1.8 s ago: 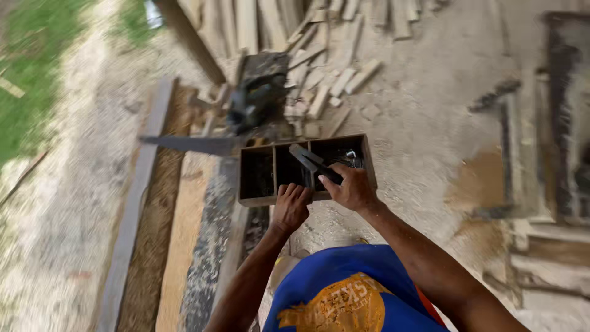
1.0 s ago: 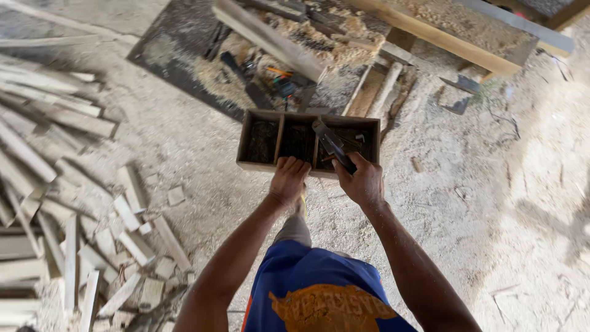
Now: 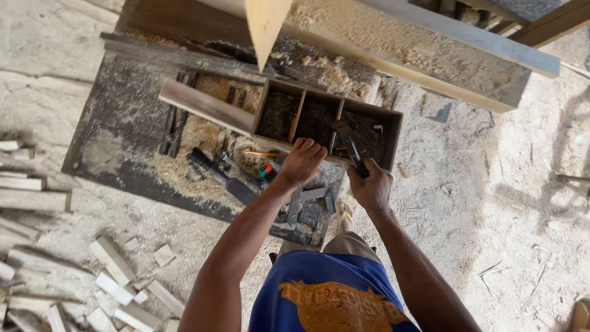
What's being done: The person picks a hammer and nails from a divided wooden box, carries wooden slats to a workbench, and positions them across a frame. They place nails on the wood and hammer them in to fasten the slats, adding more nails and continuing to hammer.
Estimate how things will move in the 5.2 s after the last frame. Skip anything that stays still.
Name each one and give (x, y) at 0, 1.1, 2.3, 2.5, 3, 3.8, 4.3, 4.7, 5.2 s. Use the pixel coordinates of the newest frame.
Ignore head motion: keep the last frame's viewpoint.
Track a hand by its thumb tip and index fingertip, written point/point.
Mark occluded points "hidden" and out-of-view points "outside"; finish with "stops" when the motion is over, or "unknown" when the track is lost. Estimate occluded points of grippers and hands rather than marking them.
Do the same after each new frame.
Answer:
black claw hammer: (353, 153) (383, 137) (403, 150) (403, 150) (396, 153) (403, 162) (399, 162) (398, 154) (309, 158)
left hand: (318, 158)/(322, 151) (336, 138)/(330, 132) (361, 147)/(356, 144) (366, 132)/(367, 131) (364, 127)/(365, 113) (351, 137)/(349, 136) (352, 137)/(351, 132) (355, 137)/(356, 125) (264, 172)/(275, 178)
right hand: (348, 165)/(356, 169) (376, 141)/(380, 144) (395, 153)/(400, 156) (397, 153)/(400, 157) (387, 153)/(392, 158) (394, 161)/(398, 167) (389, 162)/(395, 167) (384, 156)/(389, 159) (304, 168)/(308, 144)

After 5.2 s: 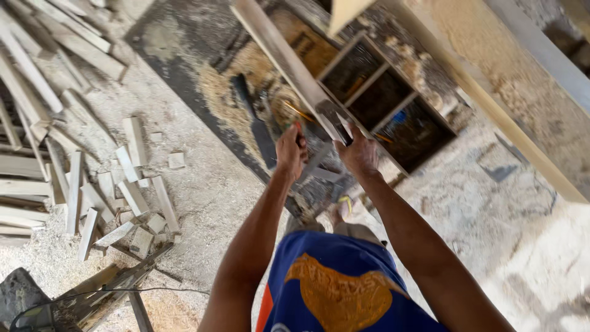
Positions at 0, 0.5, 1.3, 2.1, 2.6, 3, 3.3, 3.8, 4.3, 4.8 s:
black claw hammer: (343, 134) (330, 107) (315, 203) outside outside outside outside outside outside outside
short wooden board: (286, 63) (287, 55) (242, 187) outside outside outside outside outside outside outside
left hand: (294, 125)/(301, 135) (271, 114)/(285, 121) (217, 188)/(237, 180) outside outside outside outside outside outside outside
right hand: (333, 140)/(350, 120) (316, 121)/(335, 106) (312, 234)/(313, 214) outside outside outside outside outside outside outside

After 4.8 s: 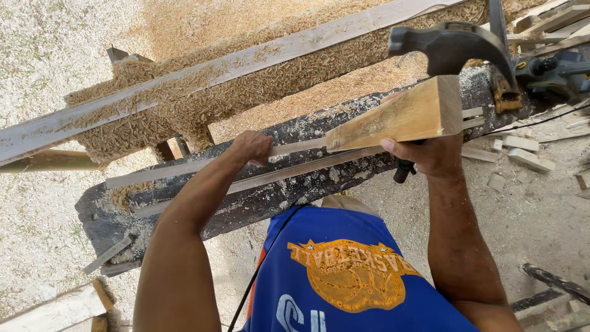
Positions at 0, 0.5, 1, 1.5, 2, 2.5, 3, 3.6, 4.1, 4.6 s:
black claw hammer: (429, 101) (474, 122) (534, 135) (536, 151) (426, 96) (373, 118) (364, 114) (403, 150) (401, 121) (363, 94)
short wooden board: (396, 118) (429, 140) (470, 142) (508, 122) (398, 107) (348, 128) (349, 136) (347, 144) (361, 144) (336, 130)
long notched wooden slat: (304, 146) (302, 143) (282, 100) (249, 85) (290, 81) (323, 87) (357, 85) (337, 89) (356, 85) (331, 77)
left hand: (256, 156)/(257, 154) (260, 159)/(259, 157) (247, 139)/(240, 133) (222, 134)/(213, 123) (254, 140)/(243, 121) (313, 121)/(300, 89) (350, 128)/(318, 85) (337, 111)/(307, 62) (336, 115)/(332, 77) (299, 113)/(287, 86)
right hand: (386, 141)/(402, 98) (416, 163)/(438, 109) (465, 170)/(506, 121) (534, 141)/(562, 88) (391, 129)/(398, 98) (346, 143)/(349, 102) (340, 129)/(341, 86) (387, 159)/(395, 158) (366, 120)/(378, 102) (328, 118)/(334, 84)

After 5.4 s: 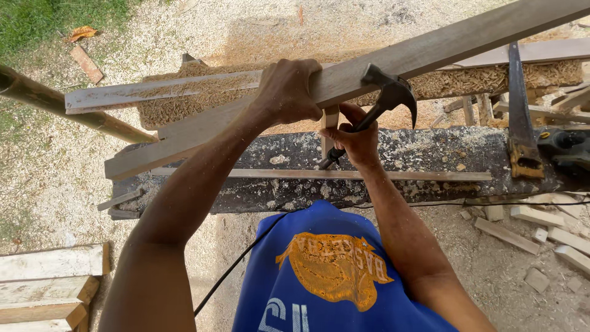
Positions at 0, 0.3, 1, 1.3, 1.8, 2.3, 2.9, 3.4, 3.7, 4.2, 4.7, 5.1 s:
black claw hammer: (364, 122) (431, 116) (451, 106) (440, 105) (436, 105) (450, 101) (441, 109) (445, 107) (445, 108) (434, 109) (440, 106) (437, 105)
short wooden board: (329, 134) (333, 148) stops
long notched wooden slat: (336, 83) (348, 91) (363, 91) (371, 84) (355, 94) (362, 92) (353, 96) (354, 96) (352, 97) (341, 100) (346, 102) (341, 104)
left hand: (317, 110)/(316, 83) (331, 119)/(322, 88) (349, 120)/(346, 87) (336, 110)/(334, 82) (326, 124)/(320, 97) (326, 124)/(328, 95) (332, 122)/(324, 94) (335, 121)/(328, 92) (334, 122)/(327, 91) (331, 124)/(324, 96) (335, 125)/(327, 99) (329, 125)/(324, 103)
right hand: (326, 130)/(337, 103) (414, 104)/(410, 93) (431, 84)/(428, 93) (407, 85)/(409, 99) (410, 89)/(407, 98) (421, 85)/(418, 91) (417, 92)/(416, 101) (422, 89)/(421, 97) (421, 89)/(420, 98) (413, 91)/(414, 101) stops

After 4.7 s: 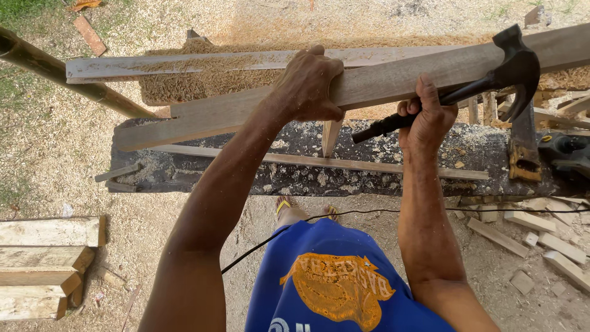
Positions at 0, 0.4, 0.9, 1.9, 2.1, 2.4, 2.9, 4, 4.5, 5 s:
black claw hammer: (447, 99) (445, 98) (452, 101) (433, 116) (399, 76) (366, 69) (400, 67) (395, 114) (395, 115) (452, 118)
long notched wooden slat: (352, 89) (347, 90) (352, 91) (368, 95) (378, 92) (374, 93) (360, 97) (369, 96) stops
metal nail: hidden hidden hidden hidden hidden hidden hidden (343, 90) (348, 98) (353, 101)
left hand: (339, 111)/(333, 84) (332, 112)/(330, 88) (340, 113)/(336, 86) (366, 83)/(355, 78) (354, 58)/(360, 58) (359, 70)/(368, 47) (363, 57)/(356, 68) (346, 88)/(347, 87) (351, 93)/(352, 89) (359, 93)/(360, 94)
right hand: (426, 81)/(424, 92) (421, 81)/(420, 93) (430, 83)/(430, 93) (401, 110)/(399, 107) (369, 83)/(368, 75) (336, 60)/(343, 73) (370, 62)/(379, 74) (383, 106)/(389, 116) (384, 106)/(392, 119) (458, 112)/(443, 135)

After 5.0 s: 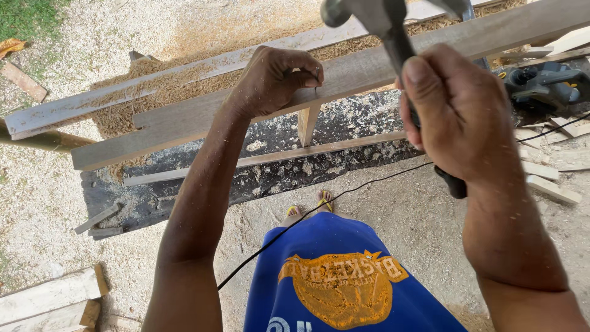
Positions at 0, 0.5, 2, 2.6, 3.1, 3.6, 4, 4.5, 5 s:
black claw hammer: (413, 83) (476, 71) (536, 80) (376, 109) (386, 72) (383, 72) (384, 71) stops
long notched wooden slat: (324, 81) (324, 81) (324, 81) (324, 81) (324, 81) (335, 72) (325, 74) (308, 73) (308, 69)
metal nail: (315, 89) (321, 90) (319, 84) (309, 79) (300, 74) stops
left hand: (319, 77)/(321, 78) (322, 78)/(323, 81) (316, 82)/(318, 80) (316, 86)/(316, 82) (316, 85)/(305, 55) (303, 98)/(280, 74) (298, 100)/(280, 74) (296, 92)/(279, 70) (298, 89)/(282, 68)
right hand: (418, 76)/(409, 100) (471, 64)/(455, 90) (489, 54)/(462, 91) (366, 107)/(371, 113) (366, 66)/(414, 30) (355, 68)/(385, 37) (354, 64)/(387, 32) (353, 58)/(385, 31) (358, 52)/(390, 26)

